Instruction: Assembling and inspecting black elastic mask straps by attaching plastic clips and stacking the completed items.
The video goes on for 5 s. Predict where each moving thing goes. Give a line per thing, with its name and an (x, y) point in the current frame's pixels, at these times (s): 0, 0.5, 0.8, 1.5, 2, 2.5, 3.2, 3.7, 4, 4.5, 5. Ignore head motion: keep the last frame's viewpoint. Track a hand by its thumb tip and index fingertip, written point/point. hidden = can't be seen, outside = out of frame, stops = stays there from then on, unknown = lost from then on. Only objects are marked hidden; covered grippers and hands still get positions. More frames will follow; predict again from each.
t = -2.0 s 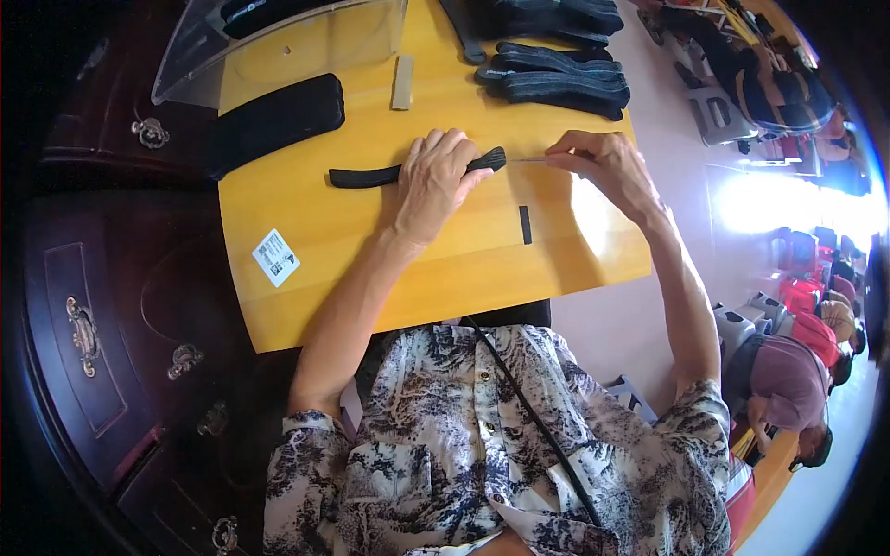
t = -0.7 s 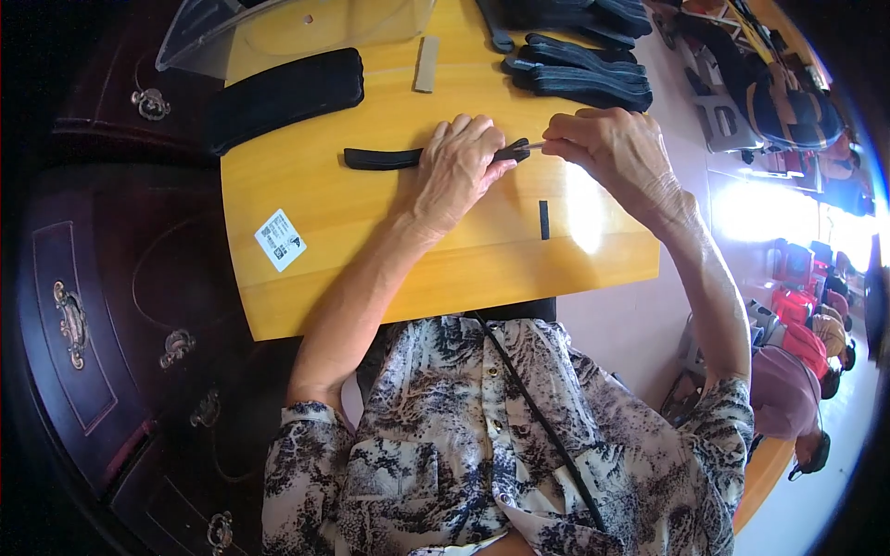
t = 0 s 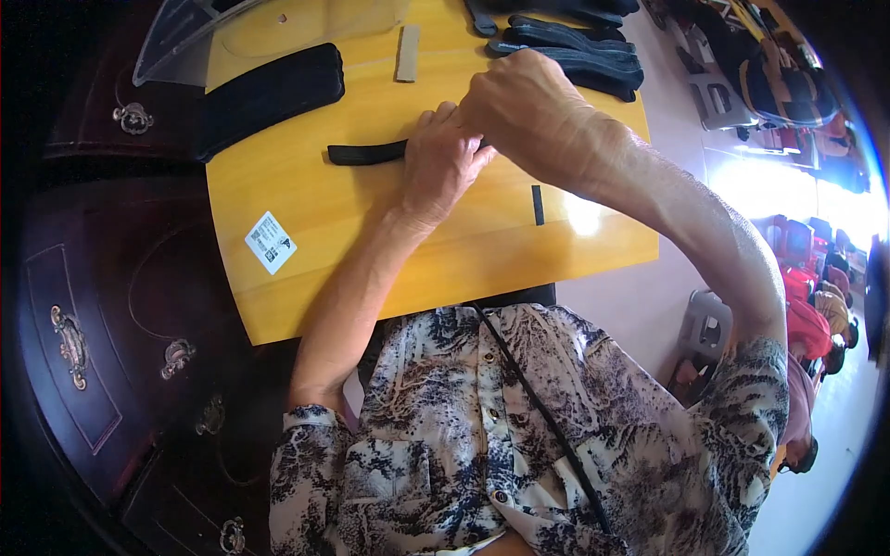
thin metal tool: (523, 132) (526, 134) (537, 134) (532, 136) (529, 137) (530, 141) (518, 141) (521, 127) (526, 135) (550, 143) (531, 140)
right hand: (505, 130)/(501, 127) (541, 136)/(535, 130) (553, 136)/(563, 128) (513, 147)/(502, 144) (545, 143)/(545, 133) (545, 142)/(540, 133) (541, 133)/(547, 130) (527, 123)/(536, 113) (535, 139)/(531, 134) (566, 145)/(572, 136) (543, 139)/(562, 130)

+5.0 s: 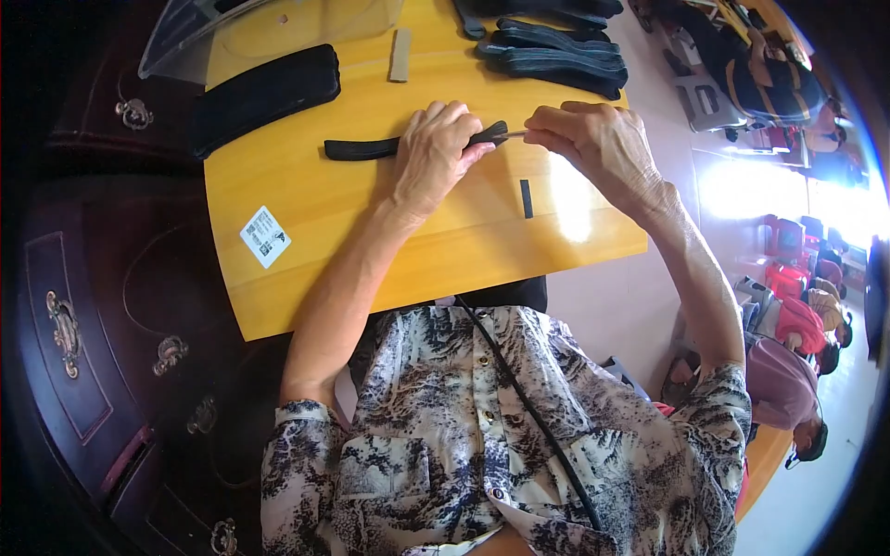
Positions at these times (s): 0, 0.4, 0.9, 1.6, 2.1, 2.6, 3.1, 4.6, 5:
stack of black straps: (414, 145) (416, 144) (415, 148) (424, 149) (440, 158) (378, 167) (385, 183) (438, 190) (438, 188)
thin metal tool: (520, 133) (512, 134) (518, 139) (473, 12) outside (494, 17) (494, 17) hidden hidden
left hand: (493, 148)/(476, 133) (492, 147)/(477, 132) (494, 153)/(477, 136) (501, 151)/(487, 134) (519, 165)/(508, 151) (435, 169)/(427, 153) (385, 220)/(400, 197) (438, 260)/(419, 226) (443, 262)/(422, 226)
right hand: (532, 137)/(550, 128) (535, 133)/(536, 127) (536, 147)/(533, 137) (490, 39)/(490, 22) (488, 14)/(497, 12) (518, 238)/(513, 230) (465, 254)/(477, 203) (456, 279)/(453, 258) (463, 272)/(456, 266)

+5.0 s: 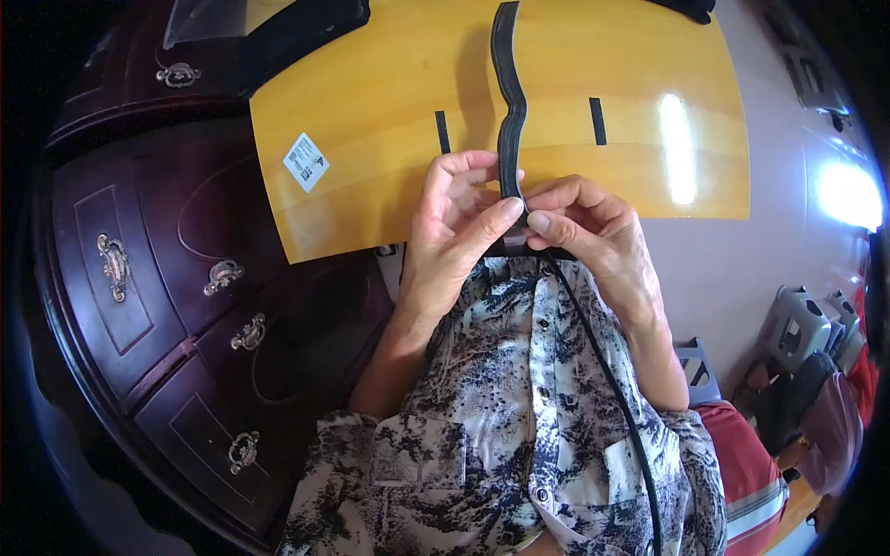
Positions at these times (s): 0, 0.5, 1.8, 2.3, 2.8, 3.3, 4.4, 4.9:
stack of black straps: (513, 114) (525, 124) (536, 123) (510, 119) (503, 113) (458, 127) (489, 140) (478, 127)
single black strap: hidden hidden hidden hidden hidden hidden (557, 53) (673, 55)
left hand: (515, 201)/(495, 157) (515, 202)/(502, 163) (510, 216)/(499, 162) (477, 212)/(476, 161) (472, 194)/(466, 150) (456, 207)/(477, 168) (450, 206)/(463, 209) (443, 195)/(459, 190)
right hand: (541, 216)/(535, 208) (547, 220)/(540, 218) (528, 219)/(526, 208) (490, 213)/(504, 205) (483, 210)/(500, 199) (498, 222)/(499, 204) (608, 25)/(597, 15) (736, 58)/(729, 67)

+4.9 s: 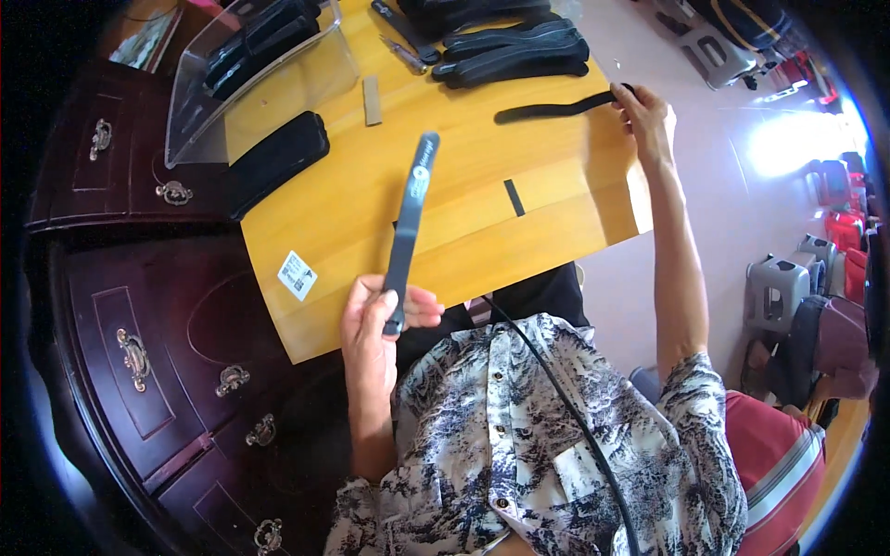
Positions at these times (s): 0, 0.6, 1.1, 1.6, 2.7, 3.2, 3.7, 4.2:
stack of black straps: (406, 234) (414, 218) (428, 221) (425, 219) (418, 212) (427, 212) (420, 215) (419, 217)
single black strap: (563, 110) (529, 120) stops
left hand: (390, 291)/(403, 286) (397, 262)/(420, 250) (431, 272)/(439, 258) (434, 268)/(431, 252) (447, 270)/(421, 248) (449, 264)/(426, 245) (438, 263)/(425, 247) (438, 263)/(422, 249)
right hand: (615, 85)/(614, 96) (519, 182)/(520, 162) (455, 309)/(458, 271) (459, 295)/(462, 276) (466, 288)/(467, 282) (468, 291)/(471, 282) (464, 292)/(462, 278) (463, 294)/(460, 280)

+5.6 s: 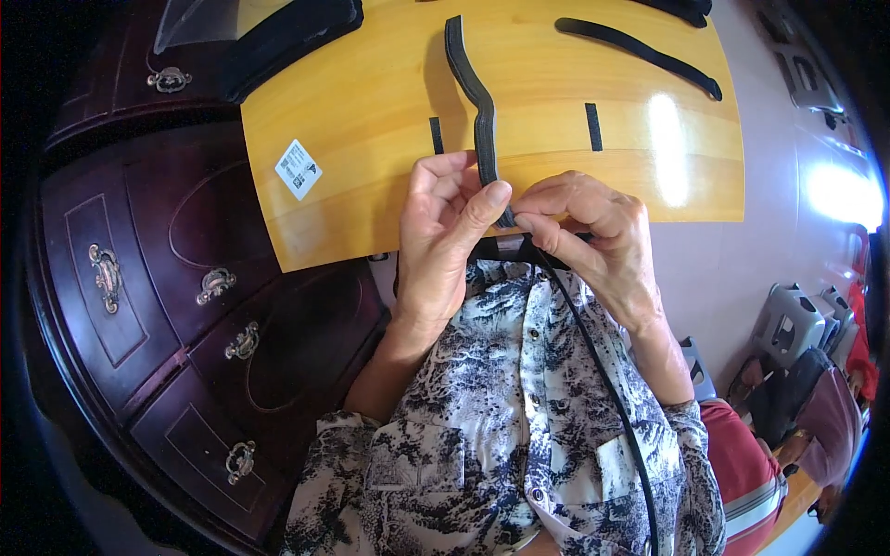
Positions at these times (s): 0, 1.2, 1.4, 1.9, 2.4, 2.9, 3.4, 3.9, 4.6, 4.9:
stack of black straps: (484, 118) (498, 121) (494, 122) (478, 117) (461, 108) (521, 163) (461, 128) (481, 174) (424, 7) (404, 11)
single black strap with logo: hidden hidden hidden hidden hidden (542, 94) (477, 147) outside (728, 238) (609, 239)
left hand: (501, 185)/(475, 156) (509, 187)/(490, 161) (498, 192)/(488, 168) (490, 212)/(481, 168) (475, 195)/(471, 166) (505, 232)/(508, 203) (469, 183)/(487, 152) (469, 250)/(496, 210) (418, 22)/(409, 10) (557, 218)/(551, 122)
right hand: (531, 223)/(529, 208) (529, 213)/(541, 204) (523, 221)/(532, 213) (518, 189)/(532, 192) (489, 224)/(487, 182) (578, 52)/(561, 56) (507, 98)/(496, 111) unknown

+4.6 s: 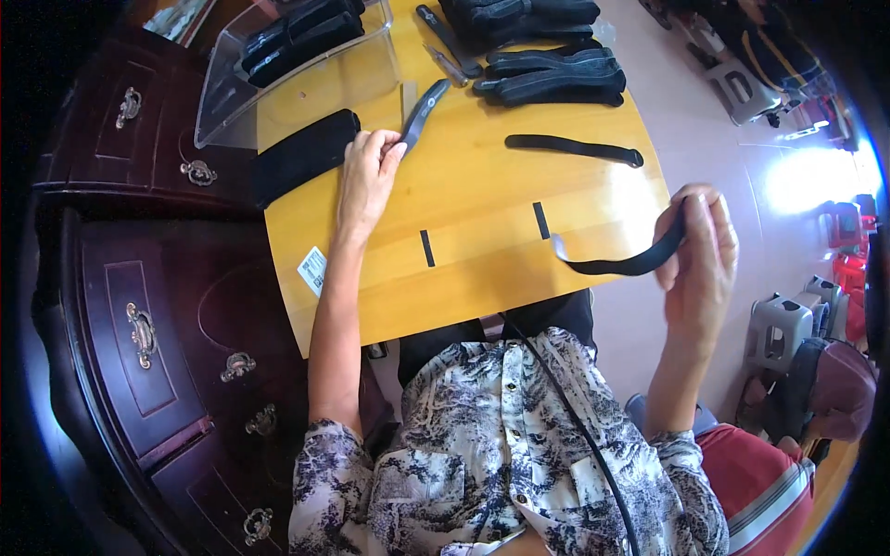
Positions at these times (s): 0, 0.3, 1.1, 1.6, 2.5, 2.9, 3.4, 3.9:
single black strap with logo: (633, 265) (538, 289) (478, 282) (487, 255) (484, 229) stops
left hand: (403, 149)/(395, 139) (507, 286)/(492, 222) (428, 280)/(434, 267) (416, 270)/(420, 261) (419, 242)/(413, 236) (418, 246)/(412, 237) stops
right hand: (696, 199)/(678, 200) (573, 263)/(586, 272) (542, 284)/(546, 288) (575, 234)/(572, 241) (578, 205)/(587, 219) (572, 208)/(583, 222) stops

